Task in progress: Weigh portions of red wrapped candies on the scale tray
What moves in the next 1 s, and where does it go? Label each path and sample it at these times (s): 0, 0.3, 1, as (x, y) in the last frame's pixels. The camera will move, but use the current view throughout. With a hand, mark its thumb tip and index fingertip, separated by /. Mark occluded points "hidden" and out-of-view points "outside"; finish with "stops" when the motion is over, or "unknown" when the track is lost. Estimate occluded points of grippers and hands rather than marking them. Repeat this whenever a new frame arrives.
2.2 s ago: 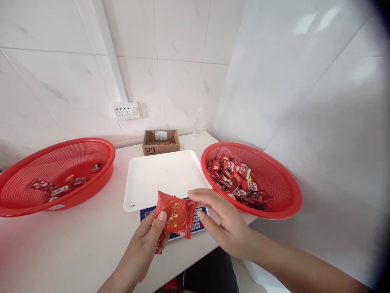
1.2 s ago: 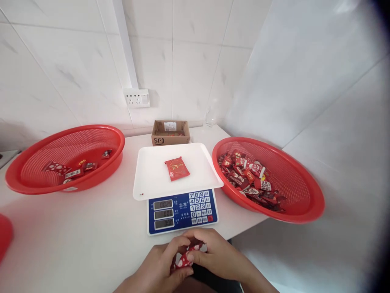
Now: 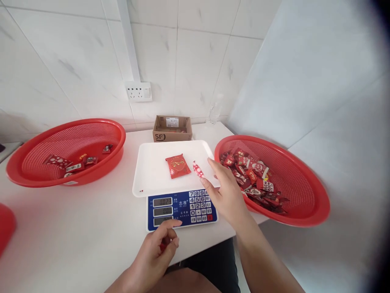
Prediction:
small orange-red candy: hidden (164, 242) (179, 242)
left hand: (175, 238)/(179, 225) (165, 243)/(179, 241) (183, 243)/(186, 244)
right hand: (205, 179)/(205, 163) (178, 236)/(171, 230) (180, 242)/(184, 250)

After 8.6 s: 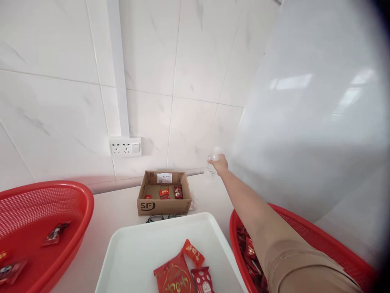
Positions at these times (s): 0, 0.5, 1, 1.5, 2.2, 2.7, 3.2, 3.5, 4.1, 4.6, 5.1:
right hand: (208, 160)/(217, 154) (208, 161)/(218, 154) outside/(241, 243) outside outside outside/(295, 273) outside outside unknown

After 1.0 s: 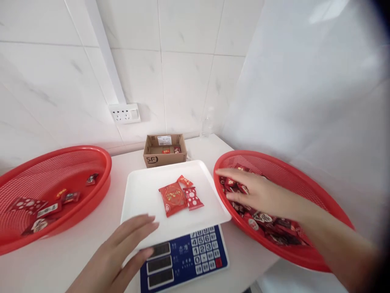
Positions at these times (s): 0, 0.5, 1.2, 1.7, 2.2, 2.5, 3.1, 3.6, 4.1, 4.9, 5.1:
dark red candy with white label: hidden hidden hidden (275, 200) (195, 219) (186, 223) stops
red candy with round white logo: hidden hidden hidden hidden hidden hidden hidden (257, 219) (183, 210) stops
right hand: (225, 189)/(215, 169) (256, 218)/(245, 202) (260, 230)/(241, 215) (260, 194)/(248, 180) (196, 222)/(185, 205) (206, 220)/(196, 199) unknown

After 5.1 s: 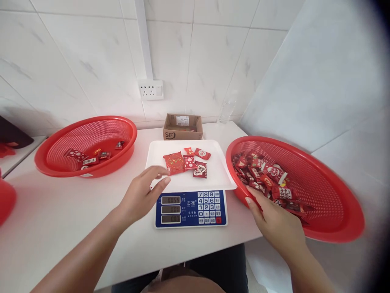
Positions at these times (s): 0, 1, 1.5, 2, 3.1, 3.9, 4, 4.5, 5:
large red square snack packet: (174, 163) (174, 163) (174, 163) (174, 163) (172, 164) (173, 162) (173, 162) (150, 147) (90, 166)
red plastic basket: hidden hidden (54, 158) (53, 155) (93, 149) stops
left hand: (168, 177)/(169, 177) (201, 172)/(200, 155) (135, 150)/(126, 130) (110, 154)/(101, 148) (169, 164)/(169, 153) (172, 168)/(173, 152) (173, 168)/(174, 152) (151, 151)/(150, 137) (172, 166)/(190, 160)

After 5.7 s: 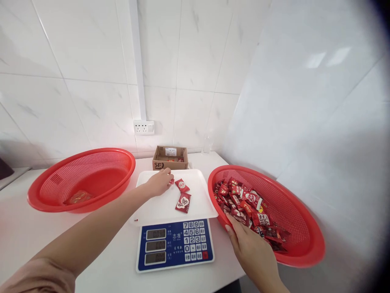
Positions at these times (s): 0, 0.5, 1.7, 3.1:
dark red candy with white label: (183, 203) (183, 203) (182, 201) (155, 179)
red candy with round white logo: (182, 186) (185, 188) hidden (155, 200)
left hand: (173, 186)/(172, 182) (186, 188)/(184, 183) (189, 203)/(187, 196) (161, 184)/(160, 175)

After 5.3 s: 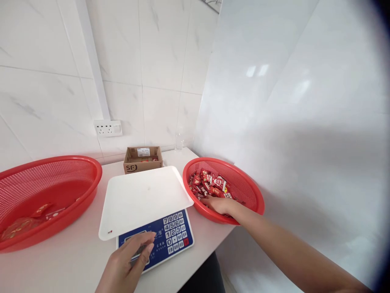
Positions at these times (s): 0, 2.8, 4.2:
left hand: (150, 244)/(154, 237) (137, 255)/(140, 245) unknown

